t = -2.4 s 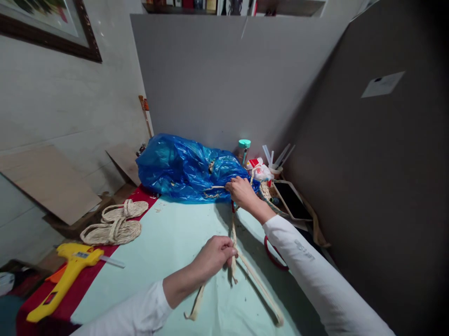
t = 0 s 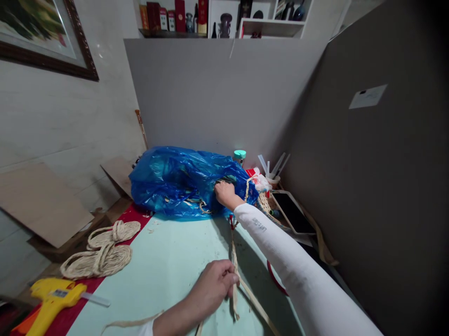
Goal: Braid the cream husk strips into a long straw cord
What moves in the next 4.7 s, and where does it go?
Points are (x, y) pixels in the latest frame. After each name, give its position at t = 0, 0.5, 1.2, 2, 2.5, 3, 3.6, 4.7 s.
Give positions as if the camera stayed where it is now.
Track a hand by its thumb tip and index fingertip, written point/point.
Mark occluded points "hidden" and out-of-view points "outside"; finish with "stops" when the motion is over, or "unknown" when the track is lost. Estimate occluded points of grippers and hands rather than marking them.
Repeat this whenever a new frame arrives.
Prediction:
braided husk cord: (234, 254) (233, 251) (233, 248) (233, 248) (233, 250) (235, 246) (240, 244) (238, 236)
crumpled husk piece: hidden (222, 188) (263, 137) (196, 211) (214, 185) (256, 263) (238, 261) (253, 270)
left hand: (236, 278)/(235, 285) (235, 279)/(234, 286) (234, 279)/(234, 285) (234, 280)/(234, 285) (234, 277)/(234, 284) (243, 275)/(240, 254) (247, 275)/(247, 270) (250, 274)/(242, 277)
right hand: (218, 192)/(218, 191) (231, 183)/(233, 185) (237, 150)/(233, 157) (208, 206)/(209, 206) (226, 202)/(222, 195) (255, 262)/(251, 263) (248, 287)/(240, 280) (252, 261)/(255, 264)

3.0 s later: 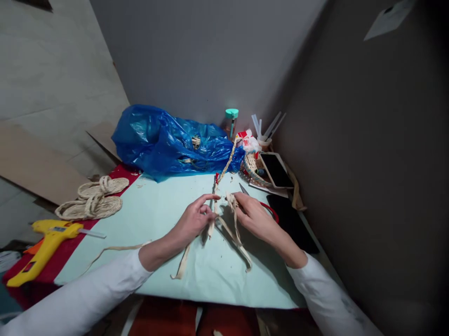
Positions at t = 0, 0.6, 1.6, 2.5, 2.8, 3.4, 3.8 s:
braided husk cord: (215, 193) (219, 191) (217, 185) (230, 164) (218, 195) (221, 195) (220, 192)
crumpled husk piece: (233, 207) (217, 206) (228, 210) (178, 148) (189, 156) stops
broad corn husk: (297, 194) (297, 194) (297, 194) (297, 194) (297, 194) (297, 185) (299, 184)
left hand: (219, 214)/(219, 200) (222, 214)/(224, 212) (224, 212)/(218, 216) (220, 222)/(227, 221) (221, 219)/(223, 218) (226, 216)/(220, 206) (224, 215)/(218, 212)
right hand: (232, 206)/(229, 207) (224, 224)/(219, 220) (227, 202)/(231, 206) (185, 161)/(183, 160) (224, 157)/(219, 155) (299, 187)/(293, 187) (298, 182)/(295, 180)

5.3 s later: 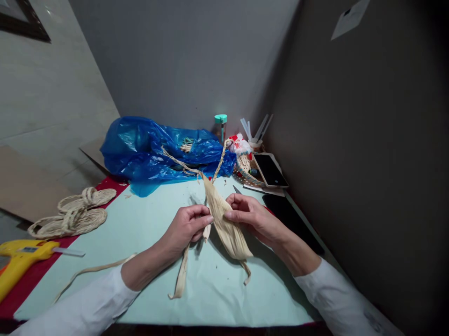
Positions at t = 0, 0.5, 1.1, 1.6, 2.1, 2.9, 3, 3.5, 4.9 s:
braided husk cord: (217, 174) (215, 172) (206, 181) (211, 178) (215, 175) (217, 166) (216, 166) (214, 180) (212, 180)
broad corn husk: (226, 221) (224, 219) (215, 231) (222, 220) (222, 215) (224, 223) (226, 218) (245, 195) (298, 200)
tapered corn husk piece: hidden hidden hidden hidden hidden hidden hidden (214, 240) (220, 230)
right hand: (225, 217)/(229, 210) (229, 209)/(231, 207) (214, 223)/(213, 224) (222, 212)/(226, 214) (226, 208)/(229, 215) (223, 203)/(225, 213) (225, 201)/(227, 209) (252, 186)/(252, 191) (215, 216)/(219, 218)

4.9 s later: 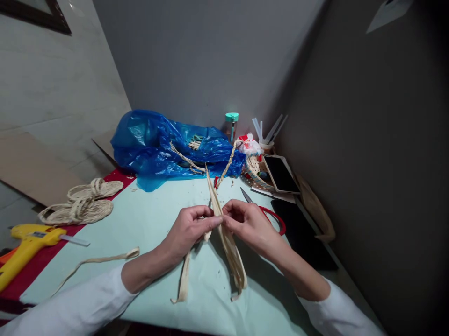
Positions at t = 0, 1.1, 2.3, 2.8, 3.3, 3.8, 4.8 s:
braided husk cord: (220, 180) (224, 173) (220, 182) (218, 182) (217, 183) (217, 183) (212, 198)
tapered corn husk piece: (226, 233) (211, 243) (222, 240) (225, 242) (222, 241) (224, 246) (262, 180)
left hand: (221, 217)/(214, 225) (219, 219)/(215, 222) (217, 222)/(215, 227) (217, 225)/(216, 229) (216, 223)/(213, 229) (216, 224)/(214, 228) (220, 225)/(218, 228)
right hand: (221, 218)/(226, 221) (216, 224)/(220, 215) (218, 221)/(224, 226) (216, 224)/(220, 226) (216, 220)/(221, 225) (218, 225)/(220, 228) (265, 190)/(262, 184)

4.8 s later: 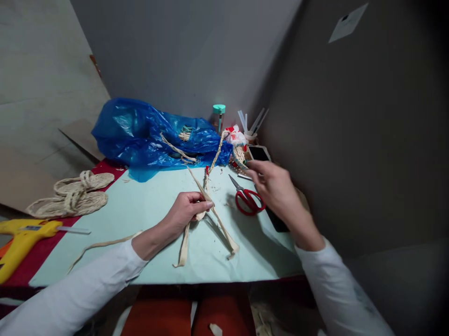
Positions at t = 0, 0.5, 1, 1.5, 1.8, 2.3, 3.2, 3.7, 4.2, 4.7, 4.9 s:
braided husk cord: (206, 182) (206, 184) (209, 183) (211, 183) (211, 182) (209, 185) (202, 189) (200, 193) (204, 193) stops
tapered corn husk piece: (247, 166) (268, 200) stops
narrow husk strip: (213, 210) (225, 211) (230, 238) (232, 243) (233, 248) (232, 251) (236, 248) (239, 246) (246, 256) (245, 261) (244, 263)
left hand: (215, 203)/(212, 207) (212, 198)/(216, 203) (213, 198)/(210, 188) (211, 200)/(211, 199) (214, 201)/(212, 200) (212, 204)/(208, 205) (205, 207)/(206, 204) (202, 216)/(205, 212) (204, 214)/(199, 219) (198, 208)/(196, 218) (205, 226)/(213, 226)
right hand: (250, 172)/(247, 168) (220, 183)/(222, 190) (220, 205)/(224, 212) (218, 214)/(222, 217) (218, 217)/(222, 222) (218, 208)/(217, 211) (202, 225)/(201, 224) (197, 212)/(197, 219) (210, 211)/(209, 220) (203, 208)/(208, 222) (204, 209)/(203, 218)

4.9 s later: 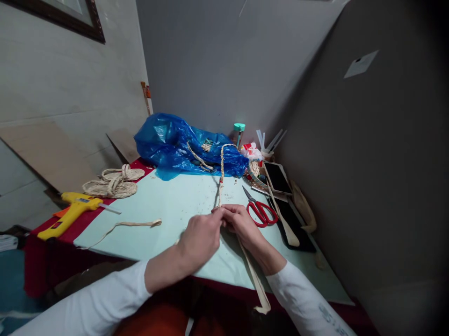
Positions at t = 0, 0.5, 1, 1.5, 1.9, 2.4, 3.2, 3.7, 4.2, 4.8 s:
narrow husk strip: (251, 268) (244, 262) (263, 276) (215, 272) (203, 269) (211, 275) (177, 253) (178, 260) (177, 259) (172, 260)
left hand: (217, 225)/(224, 227) (225, 204)/(223, 207) (223, 209)/(219, 219) (218, 210)/(217, 217) (218, 213)/(217, 218) (213, 216)/(211, 224) (227, 210)/(224, 213) (220, 218)/(216, 226) (217, 215)/(216, 215) (211, 216)/(208, 218)
right hand: (217, 209)/(216, 218) (220, 205)/(221, 214) (223, 210)/(226, 223) (215, 217)/(215, 219) (212, 207)/(216, 219) (217, 211)/(219, 226) (219, 212)/(219, 221) (225, 222)/(223, 227) (214, 219)/(216, 221) (216, 213)/(218, 229)

